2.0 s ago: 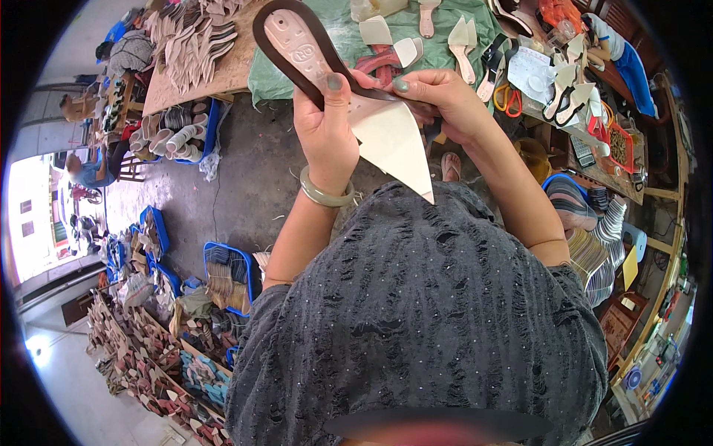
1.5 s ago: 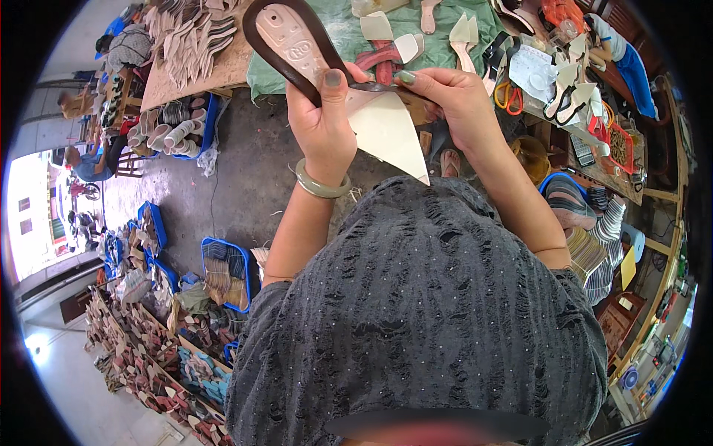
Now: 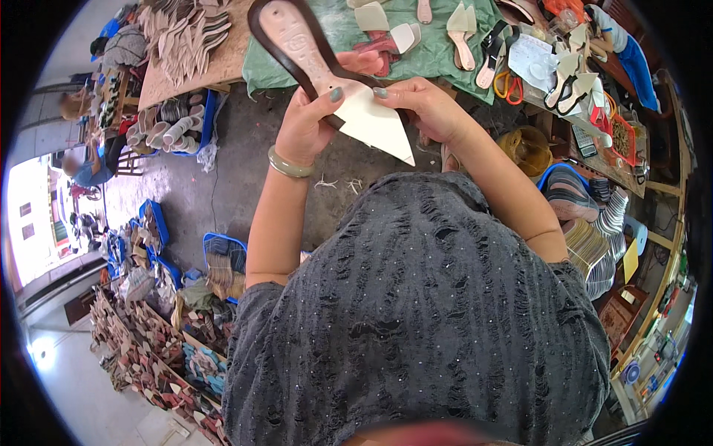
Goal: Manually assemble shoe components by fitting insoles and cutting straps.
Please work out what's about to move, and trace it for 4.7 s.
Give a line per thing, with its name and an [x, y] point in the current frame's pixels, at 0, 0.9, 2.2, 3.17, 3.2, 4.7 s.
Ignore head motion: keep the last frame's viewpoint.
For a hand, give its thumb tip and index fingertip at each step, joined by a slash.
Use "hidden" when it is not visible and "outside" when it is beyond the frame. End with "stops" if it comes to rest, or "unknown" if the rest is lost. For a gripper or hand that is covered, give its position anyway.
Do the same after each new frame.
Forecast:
pointed insole with brown edge trim: [329, 84] [383, 67] [378, 50] [411, 53] [410, 54] [422, 82]
long brown strap: [384, 86] [438, 86] [450, 76] [437, 42] [436, 52] [436, 52]
orange-handled scissors: [508, 84] [508, 84] [508, 84] hidden hidden [468, 120]
left hand: [350, 94]/[370, 73] [393, 83]/[410, 72] [374, 56]/[369, 47] [406, 57]/[401, 48] [405, 59]/[400, 49] [417, 77]/[413, 65]
right hand: [379, 96]/[368, 107] [461, 90]/[448, 70] [463, 62]/[459, 57] [439, 27]/[432, 16] [441, 32]/[437, 24] [453, 125]/[445, 113]

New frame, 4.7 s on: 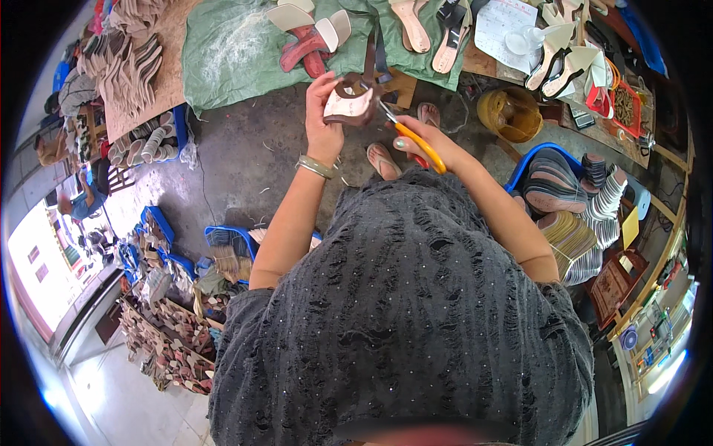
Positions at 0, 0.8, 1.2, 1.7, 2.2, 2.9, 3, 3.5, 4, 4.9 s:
pointed insole with brown edge trim: [350, 104] [322, 96] [339, 90] [364, 92] [368, 86] [377, 66] [382, 58] [419, 12] [454, 18] [265, 74]
orange-handled scissors: [412, 139] [410, 112] [473, 79] [479, 65] stops
left hand: [343, 99]/[336, 83] [329, 97]/[328, 87] [351, 92]/[366, 85] [375, 98]/[377, 89] [385, 93]/[390, 83] outside/[382, 18] outside/[376, 6] [436, 34]/[402, 3] [461, 39]/[440, 3] [301, 104]/[278, 83]
right hand: [396, 144]/[390, 122] [398, 121]/[400, 107] [465, 82]/[480, 71] [399, 85]/[391, 94] [402, 91]/[393, 109] outside outside outside outside [329, 83]/[324, 86]

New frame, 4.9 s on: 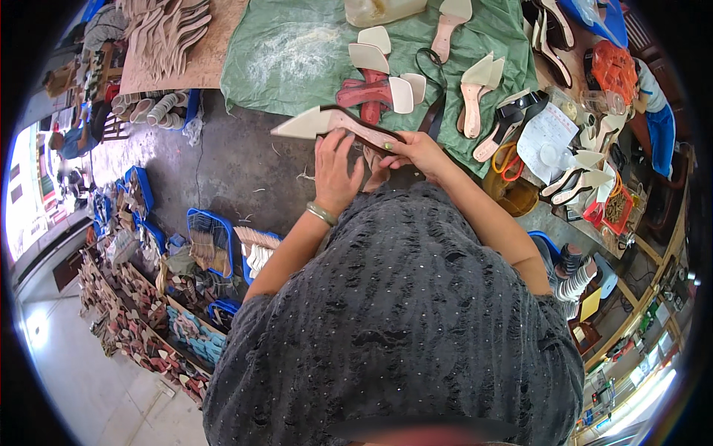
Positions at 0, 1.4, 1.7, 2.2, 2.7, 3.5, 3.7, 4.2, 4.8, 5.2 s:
pointed insole with brown edge trim: [340, 123] [510, 152] [516, 144] [503, 121] [432, 92] [443, 98] stops
long brown strap: [436, 95] [433, 88] [430, 95] [377, 204] [400, 205] [463, 188] [477, 199] [464, 199] [477, 189] [487, 204]
left hand: [357, 158]/[344, 132] [437, 127]/[429, 112] [424, 136]/[420, 132] [349, 218]/[347, 214] [382, 219]/[385, 213] [399, 170]/[410, 171] [393, 153]/[406, 154] [447, 163]/[451, 161] [459, 121]/[447, 113] [470, 110]/[455, 111]
right hand: [388, 146]/[379, 143] [478, 192]/[475, 184] [486, 184]/[481, 178] [480, 169]/[474, 161] [425, 139]/[420, 131] [511, 217]/[499, 222] [530, 245]/[522, 247] [484, 249]/[490, 234] [478, 208]/[474, 197] [498, 217]/[498, 211]

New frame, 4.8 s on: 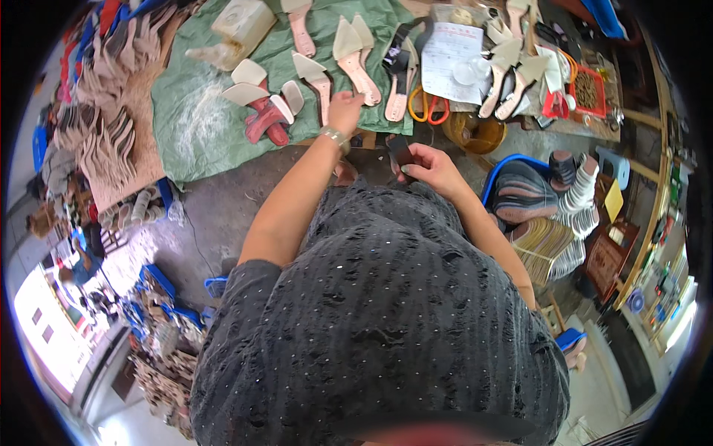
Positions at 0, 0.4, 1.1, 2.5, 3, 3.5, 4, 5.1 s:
long brown strap: [399, 151] [421, 159] [425, 123] [461, 90] [442, 110] [271, 174] [361, 218] [339, 206]
pink insole with cream pointed toe: [352, 61] [356, 63] [388, 75] [409, 110] [362, 176] [121, 257] [139, 269] [296, 292]
left hand: [361, 95]/[351, 94] [372, 79]/[362, 87] [398, 104]/[402, 79] [384, 47]/[395, 28] [361, 141]/[374, 69] [85, 257]/[86, 210] [125, 268]/[130, 256] [295, 260]/[301, 230]
right hand: [405, 168]/[397, 160] [435, 166]/[433, 160] [437, 140]/[432, 129] [468, 62]/[454, 50] [443, 59]/[425, 33] [421, 174]/[408, 175] [562, 191]/[557, 184] [378, 188]/[366, 173]

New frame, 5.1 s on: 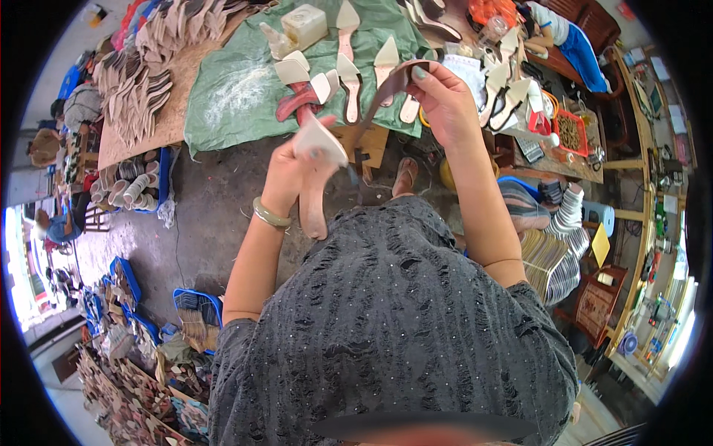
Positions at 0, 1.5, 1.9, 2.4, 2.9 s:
long brown strap: [379, 98] [356, 78] [331, 108] [275, 92] [289, 117]
pink insole with cream pointed toe: [316, 169] [324, 92] [298, 116] [257, 135] [256, 136]
left hand: [321, 149]/[330, 136] [299, 75]/[304, 57] [290, 90]/[285, 58] [201, 124]/[260, 68] [218, 121]/[254, 87]
right hand: [414, 79]/[406, 71] [354, 55]/[351, 52] [318, 89]/[308, 78] [301, 100]/[291, 90] [302, 120]/[297, 125]

